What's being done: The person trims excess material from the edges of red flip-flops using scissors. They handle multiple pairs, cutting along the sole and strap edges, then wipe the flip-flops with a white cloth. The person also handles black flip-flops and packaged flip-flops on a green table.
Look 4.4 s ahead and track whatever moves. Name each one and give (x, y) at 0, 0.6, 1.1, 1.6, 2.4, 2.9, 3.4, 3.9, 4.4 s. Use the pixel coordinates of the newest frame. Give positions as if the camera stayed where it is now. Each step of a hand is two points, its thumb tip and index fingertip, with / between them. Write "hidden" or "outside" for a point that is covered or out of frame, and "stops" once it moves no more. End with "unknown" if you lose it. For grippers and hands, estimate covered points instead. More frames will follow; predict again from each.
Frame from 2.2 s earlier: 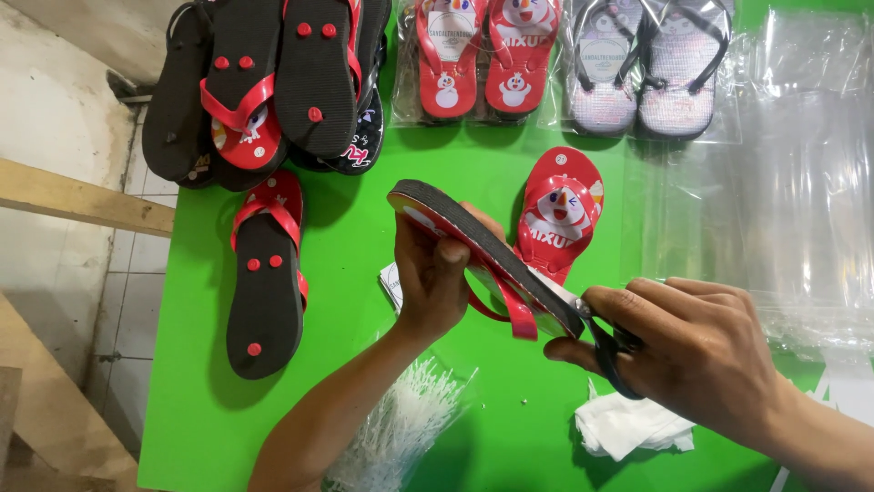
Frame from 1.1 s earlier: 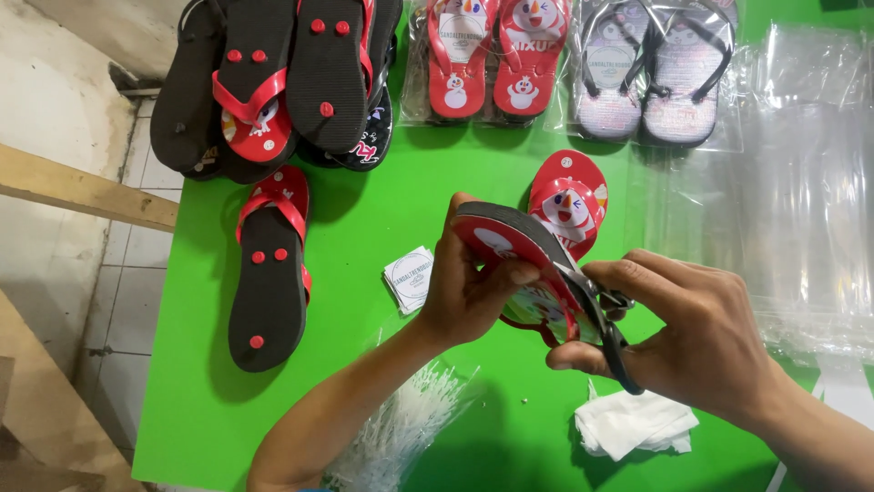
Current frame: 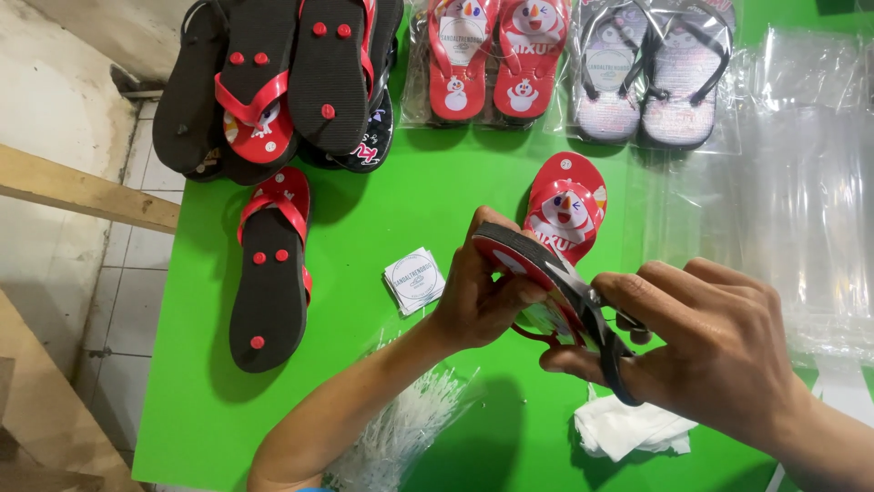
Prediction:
red flip-flop with black sole: (535, 276) (533, 273) (532, 276) (536, 285) (544, 283) (541, 287) (543, 288) (545, 294) (549, 298)
black-handled scissors: (595, 301) (596, 303) (598, 309) (605, 310) (639, 327) (644, 330) stops
left hand: (537, 286)/(541, 258) (533, 285)/(536, 255) (538, 293)/(522, 259) (542, 302)/(526, 250) (556, 314)/(534, 251) (559, 320)/(535, 261) (559, 320)/(535, 262) (562, 324)/(533, 272) (566, 334)/(536, 276)
right hand: (552, 374)/(602, 294) (547, 360)/(601, 298) (556, 363)/(602, 309) (560, 381)/(611, 304) (593, 379)/(649, 322) (604, 391)/(648, 326) (611, 370)/(664, 333) (611, 390)/(653, 331) (617, 410)/(646, 333)

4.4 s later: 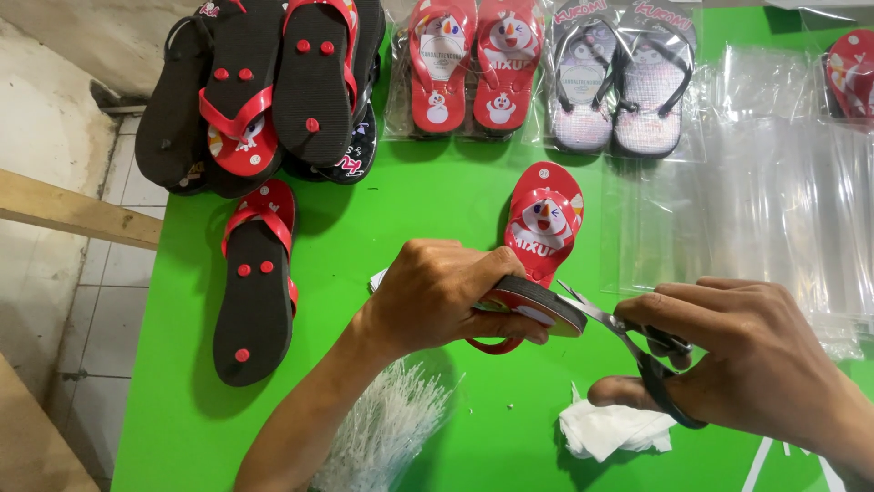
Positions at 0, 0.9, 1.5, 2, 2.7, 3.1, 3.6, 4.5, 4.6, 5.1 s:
red flip-flop with black sole: (527, 302) (531, 310) (532, 320) (531, 330) (524, 334) (520, 335) (518, 335) (517, 342) stops
black-handled scissors: (621, 329) (621, 337) (618, 343) (615, 348) (614, 356) (614, 357) (608, 358) (599, 361) (596, 360) (591, 358)
left hand: (544, 336)/(514, 281) (545, 340)/(517, 288) (546, 354)/(508, 303) (542, 364)/(500, 315) (527, 362)/(493, 319) (525, 364)/(494, 320) (519, 359)/(495, 318) (517, 357)/(497, 321) stops
right hand: (595, 408)/(621, 334) (594, 406)/(618, 338) (592, 394)/(619, 343) (594, 414)/(621, 350) (592, 409)/(619, 359) (597, 391)/(627, 362) (589, 395)/(624, 365) (584, 392)/(614, 366) (584, 398)/(610, 365) (578, 394)/(598, 360)

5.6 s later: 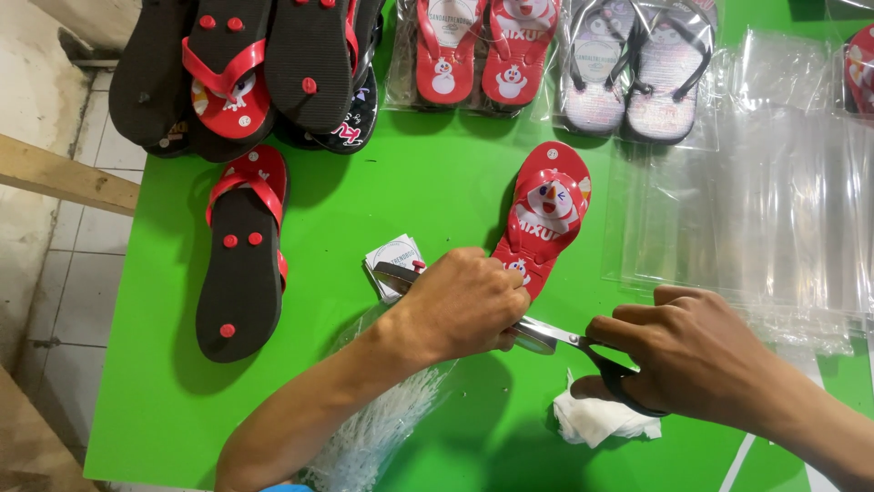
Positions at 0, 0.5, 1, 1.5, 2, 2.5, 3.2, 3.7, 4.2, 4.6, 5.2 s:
red flip-flop with black sole: (519, 332) (521, 334) (517, 295) (580, 228) (535, 235) (531, 250) (537, 299) (543, 298) (534, 302) (534, 308) (538, 309)
black-handled scissors: (584, 344) (582, 342) (602, 314) (764, 210) (665, 261) (623, 290) (636, 314) (636, 320) (628, 325) stops
left hand: (516, 325)/(499, 312) (516, 329)/(500, 315) (519, 300)/(499, 280) (527, 239)/(467, 127) (481, 192)/(473, 154) (524, 245)/(511, 197) (568, 325)/(585, 283) (568, 326)/(586, 284) (555, 332)/(575, 294) stops
right hand: (572, 391)/(588, 342) (573, 390)/(590, 347) (577, 352)/(594, 312) (690, 272)/(689, 216) (636, 308)/(629, 256) (588, 317)/(593, 267) (598, 345)/(618, 286) (598, 346)/(631, 300) (597, 353)/(631, 313) (593, 375)/(620, 319) (599, 357)/(634, 319)

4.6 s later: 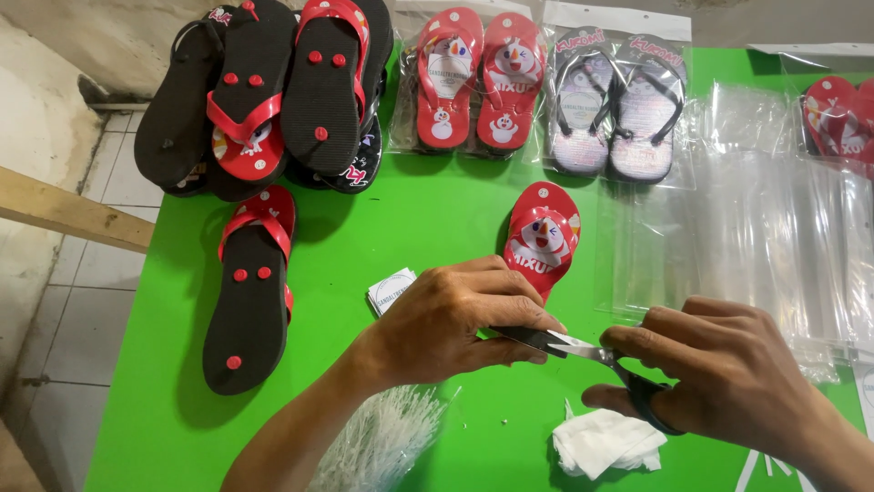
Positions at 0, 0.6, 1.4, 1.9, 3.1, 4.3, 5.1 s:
red flip-flop with black sole: (526, 339) (529, 340) (527, 339) (528, 342) (538, 353) (541, 356) (501, 324)
black-handled scissors: (609, 358) (613, 357) (611, 353) (611, 357) (614, 368) (610, 369) (607, 340)
left hand: (545, 356)/(561, 326) (546, 358)/(563, 329) (543, 362)/(547, 325) (544, 369)/(553, 330) (552, 379)/(568, 345) (555, 387)/(569, 335) (523, 284)/(519, 262)
right hand: (585, 405)/(608, 349) (590, 386)/(620, 349) (589, 404)/(613, 351) (590, 390)/(619, 360) (597, 399)/(630, 371) (600, 428)/(615, 373) (566, 388)/(564, 319)

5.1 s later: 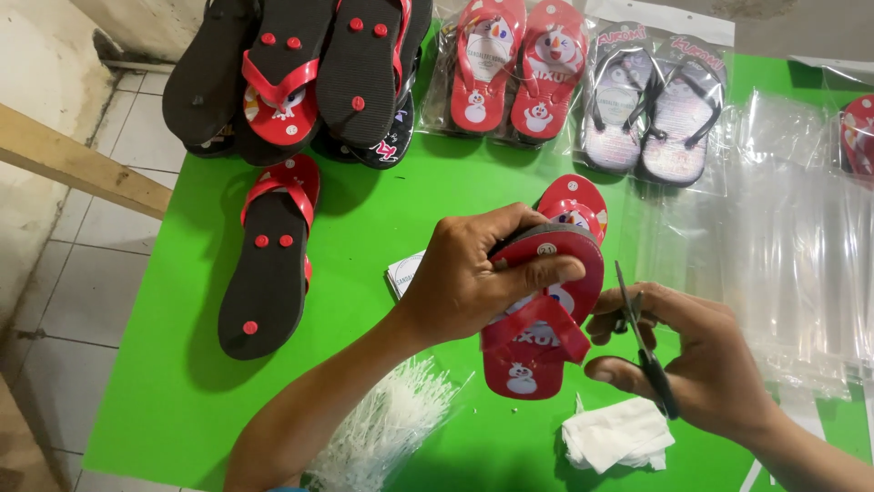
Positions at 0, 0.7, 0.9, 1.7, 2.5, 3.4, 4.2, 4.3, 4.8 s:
red flip-flop with black sole: (539, 307) (551, 318) (555, 321) (641, 262) (607, 249) (706, 265) (645, 245) (641, 247) (640, 229)
black-handled scissors: (638, 335) (643, 330) (658, 322) (639, 378) (654, 354) (692, 369) (856, 171) (849, 168) (837, 189)
left hand: (569, 268)/(561, 248) (552, 266)/(561, 263) (559, 286)/(568, 271) (564, 268)/(581, 241) (536, 233)/(574, 217) (614, 360)/(639, 365) (564, 290)/(587, 227) (578, 292)/(585, 219) (581, 318)/(560, 183)
right hand: (593, 378)/(593, 310) (609, 376)/(592, 318) (609, 354)/(605, 305) (636, 335)/(627, 342) (608, 321)/(632, 305) (636, 352)/(659, 344) (769, 191)/(784, 154) (767, 189)/(777, 155) (759, 216)/(781, 169)

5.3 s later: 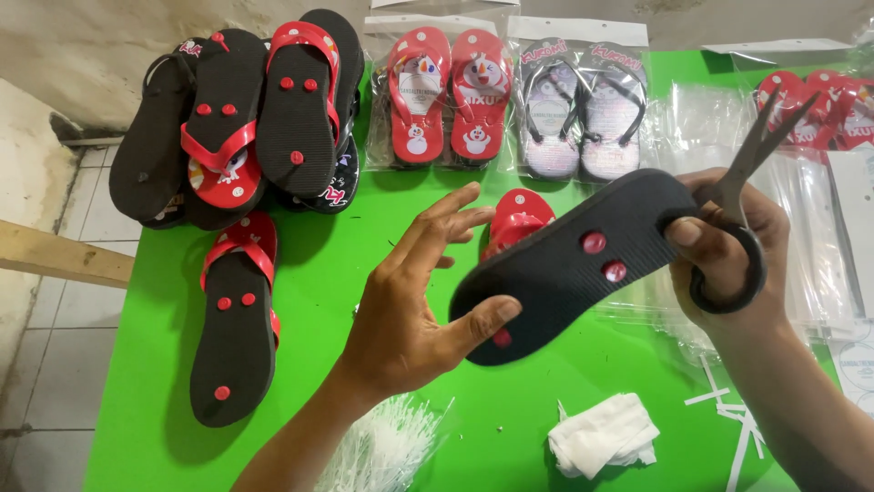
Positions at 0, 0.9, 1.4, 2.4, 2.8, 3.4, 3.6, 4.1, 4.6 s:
red flip-flop with black sole: (574, 262) (539, 352) (537, 358) (539, 330) (531, 301) (548, 309) (539, 327) (509, 327) (482, 285)
black-handled scissors: (728, 194) (595, 207) (564, 217) (618, 195) (581, 196) (630, 197) (670, 188) (645, 266) (612, 352)
left hand: (511, 302)/(496, 218) (534, 329)/(549, 302) (530, 332)/(547, 297) (546, 421)/(529, 211) (550, 370)/(515, 224) (561, 366)/(517, 212) (549, 350)/(514, 204) (527, 341)/(505, 215) (481, 304)/(456, 258)
right hand: (673, 229)/(667, 198) (562, 234)/(562, 227) (548, 236)/(531, 236) (580, 229)/(573, 215) (558, 219)/(547, 220) (591, 223)/(577, 212) (602, 228)/(606, 192) (666, 276)/(638, 224) (622, 430)/(588, 394)

